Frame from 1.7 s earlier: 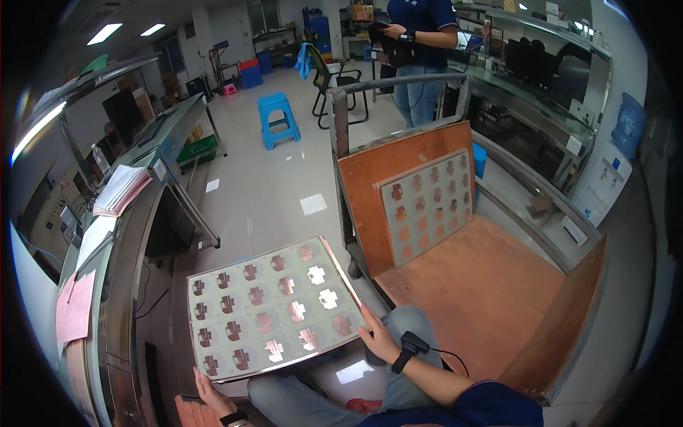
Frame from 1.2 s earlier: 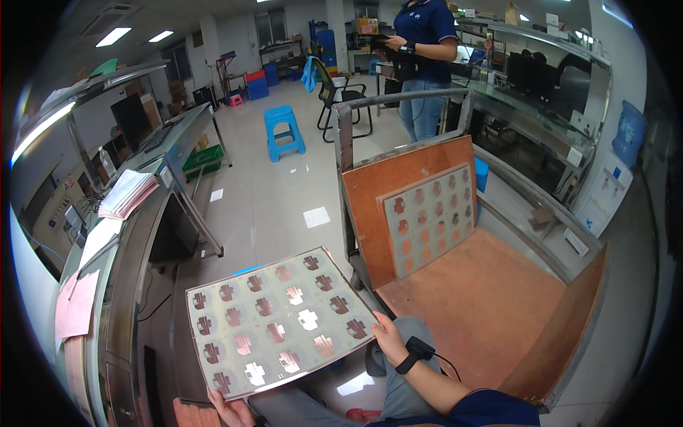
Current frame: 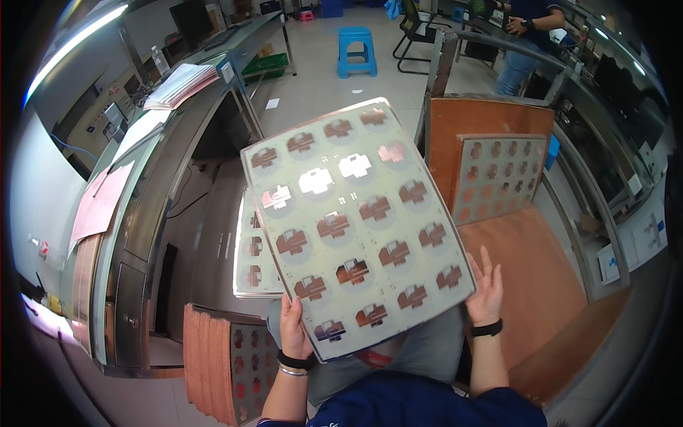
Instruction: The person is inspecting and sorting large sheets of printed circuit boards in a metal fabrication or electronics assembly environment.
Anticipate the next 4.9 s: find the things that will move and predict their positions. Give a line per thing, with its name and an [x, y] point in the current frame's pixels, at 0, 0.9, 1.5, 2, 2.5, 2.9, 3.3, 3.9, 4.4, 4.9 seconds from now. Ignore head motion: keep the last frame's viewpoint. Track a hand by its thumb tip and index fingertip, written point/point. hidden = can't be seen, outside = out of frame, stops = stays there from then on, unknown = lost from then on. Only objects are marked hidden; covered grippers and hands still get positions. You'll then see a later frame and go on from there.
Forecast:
green circuit board sheet with copper pads: [355, 220] [380, 213] [374, 228] [364, 266] stops
left hand: [298, 304]/[298, 285] [262, 305]/[294, 284] [282, 300]/[288, 286] [267, 304]/[280, 304] [260, 306]/[273, 307] [258, 305]/[270, 307] [258, 306]/[271, 307] [260, 305]/[272, 306] [262, 305]/[269, 304] [260, 305]/[267, 303]
right hand: [497, 267]/[478, 252] [466, 243]/[450, 235] [508, 244]/[496, 229] [469, 263]/[459, 263] [465, 266]/[456, 266] [462, 266]/[453, 265] [461, 268]/[453, 268] [462, 267]/[455, 265] [463, 267]/[456, 263] [462, 267]/[455, 258]

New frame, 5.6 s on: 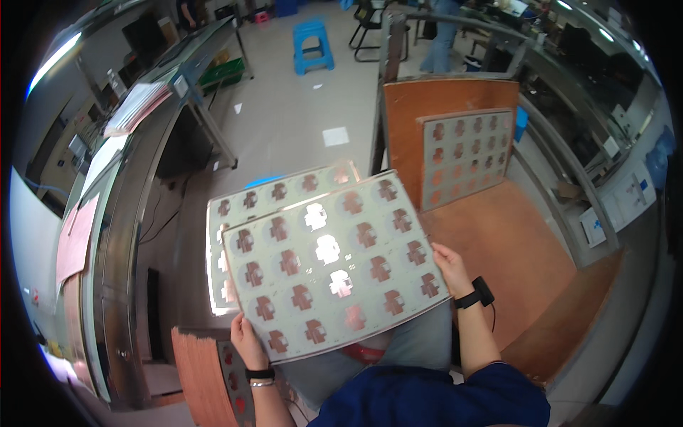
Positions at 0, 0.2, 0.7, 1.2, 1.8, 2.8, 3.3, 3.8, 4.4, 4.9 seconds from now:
green circuit board sheet with copper pads: [334, 266] [328, 268] [332, 268] [334, 268] [365, 261] [319, 243] [322, 245] [330, 250] [321, 254] [323, 249]
left hand: [244, 320]/[246, 314] [241, 323]/[244, 317] [241, 330]/[242, 319] [215, 329]/[217, 326] [247, 312]/[243, 295] [244, 325]/[237, 306] [243, 314]/[237, 297] [246, 317]/[241, 302] [245, 324]/[241, 310] [242, 322]/[239, 309]
right hand: [433, 253]/[426, 246] [427, 255]/[420, 246] [436, 248]/[429, 248] [456, 238]/[450, 231] [470, 219]/[453, 213] [471, 228]/[446, 217] [462, 228]/[446, 221] [463, 239]/[447, 233] [466, 238]/[444, 231] [468, 239]/[442, 230]

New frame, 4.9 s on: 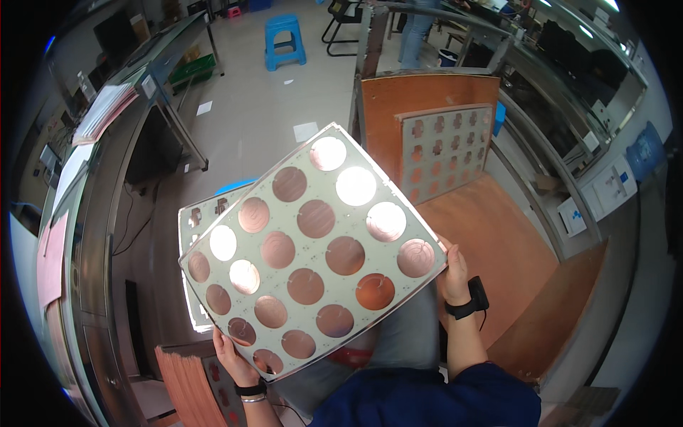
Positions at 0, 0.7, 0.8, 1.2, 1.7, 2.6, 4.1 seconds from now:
green circuit board sheet with copper pads: [303, 258] [305, 297] [301, 303] [326, 309] [359, 277] [488, 219] [447, 152]
green circuit board sheet with copper pads: [203, 217] [203, 217] [203, 217] [203, 217] [203, 217] [203, 217] [248, 231]
left hand: [225, 336]/[220, 322] [210, 347]/[206, 329] [204, 351]/[201, 335] [208, 348]/[206, 342] [245, 336]/[251, 316] [251, 319]/[255, 308] [193, 320]/[187, 314]
right hand: [457, 243]/[428, 233] [457, 233]/[442, 224] [457, 232]/[445, 222] [446, 197]/[425, 186] [444, 232]/[430, 223] [516, 236]/[518, 226] [349, 235]/[350, 210]

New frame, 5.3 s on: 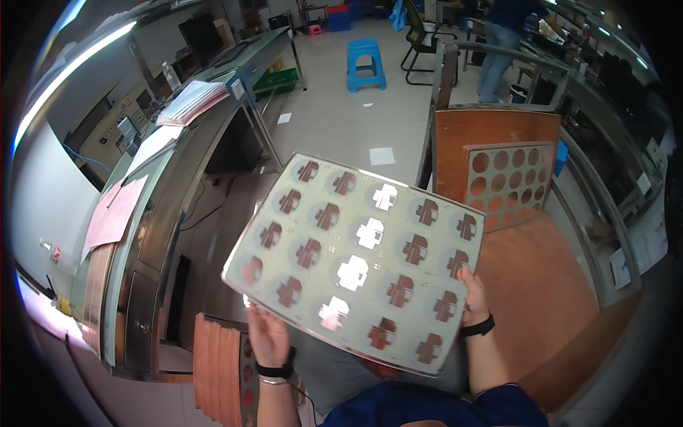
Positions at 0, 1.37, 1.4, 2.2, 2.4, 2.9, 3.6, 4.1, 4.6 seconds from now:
green circuit board sheet with copper pads: [362, 253] [366, 255] [363, 261] [352, 288] [345, 283] [367, 302] [337, 300] [302, 266] [324, 268]
left hand: [249, 311]/[259, 291] [297, 327]/[308, 317] [294, 326]/[305, 317] [261, 324]/[273, 330] [242, 327]/[252, 324] [276, 320]/[269, 305] [250, 314]/[272, 297] [310, 339]/[320, 321] [302, 330]/[306, 313]
right hand: [464, 267]/[450, 260] [498, 268]/[488, 251] [507, 265]/[496, 249] [493, 270]/[484, 260] [507, 264]/[502, 252] [516, 259]/[496, 248] [494, 255]/[468, 257] [434, 286]/[430, 266] [488, 267]/[470, 261]

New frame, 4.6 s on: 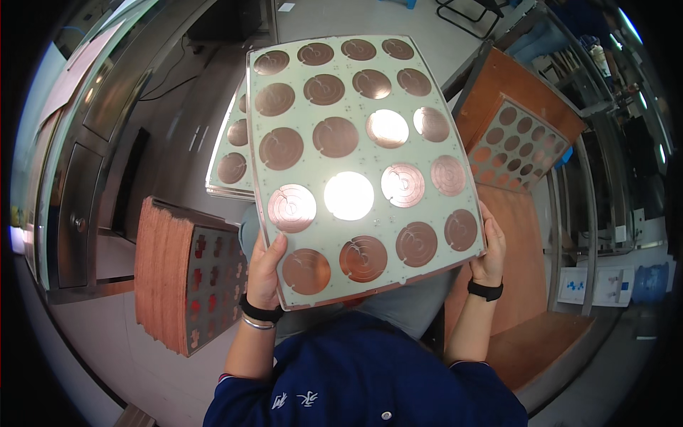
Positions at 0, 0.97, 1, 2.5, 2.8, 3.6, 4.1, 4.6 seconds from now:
green circuit board sheet with copper pads: [361, 155] [394, 177] [395, 174] [373, 193] [373, 204] [408, 212] [419, 196] [489, 173]
left hand: [281, 235]/[286, 211] [266, 249]/[279, 223] [254, 242]/[276, 218] [228, 232]/[241, 240] [208, 229]/[226, 228] [243, 220]/[245, 195] [271, 221]/[279, 198] [367, 229]/[373, 204]
right hand: [496, 220]/[478, 205] [483, 214]/[469, 194] [481, 215]/[468, 194] [498, 215]/[483, 207] [508, 214]/[494, 199] [513, 221]/[496, 203] [502, 233]/[476, 210] [512, 255]/[515, 238]

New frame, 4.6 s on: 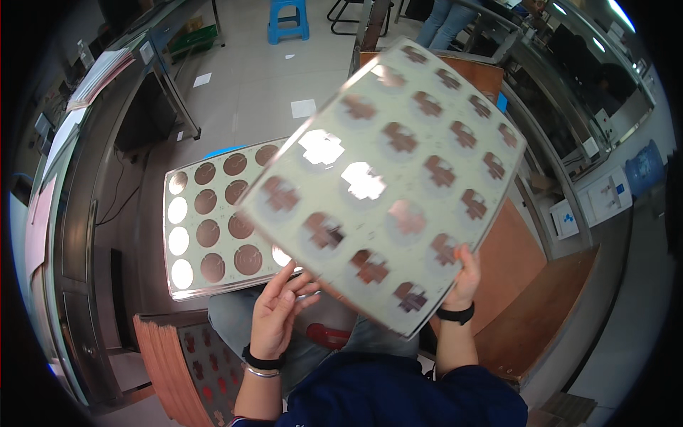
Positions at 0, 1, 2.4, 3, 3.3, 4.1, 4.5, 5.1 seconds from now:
green circuit board sheet with copper pads: [397, 184] [440, 135] stops
green circuit board sheet with copper pads: [226, 216] [226, 216] [267, 233] [255, 240] [266, 251] [271, 254] [286, 223] [267, 247]
left hand: [288, 294]/[292, 268] [187, 286]/[187, 274] [163, 309]/[169, 286] [212, 297]/[222, 279] [211, 304]/[224, 291] [213, 314]/[220, 293] [190, 317]/[211, 287] [193, 313]/[196, 296]
right hand: [461, 248]/[460, 229] [395, 162]/[393, 151] [408, 224]/[396, 224] [431, 216]/[404, 214] [415, 234]/[397, 232] [417, 234]/[402, 243] [411, 216]/[397, 208] [481, 208]/[461, 190]

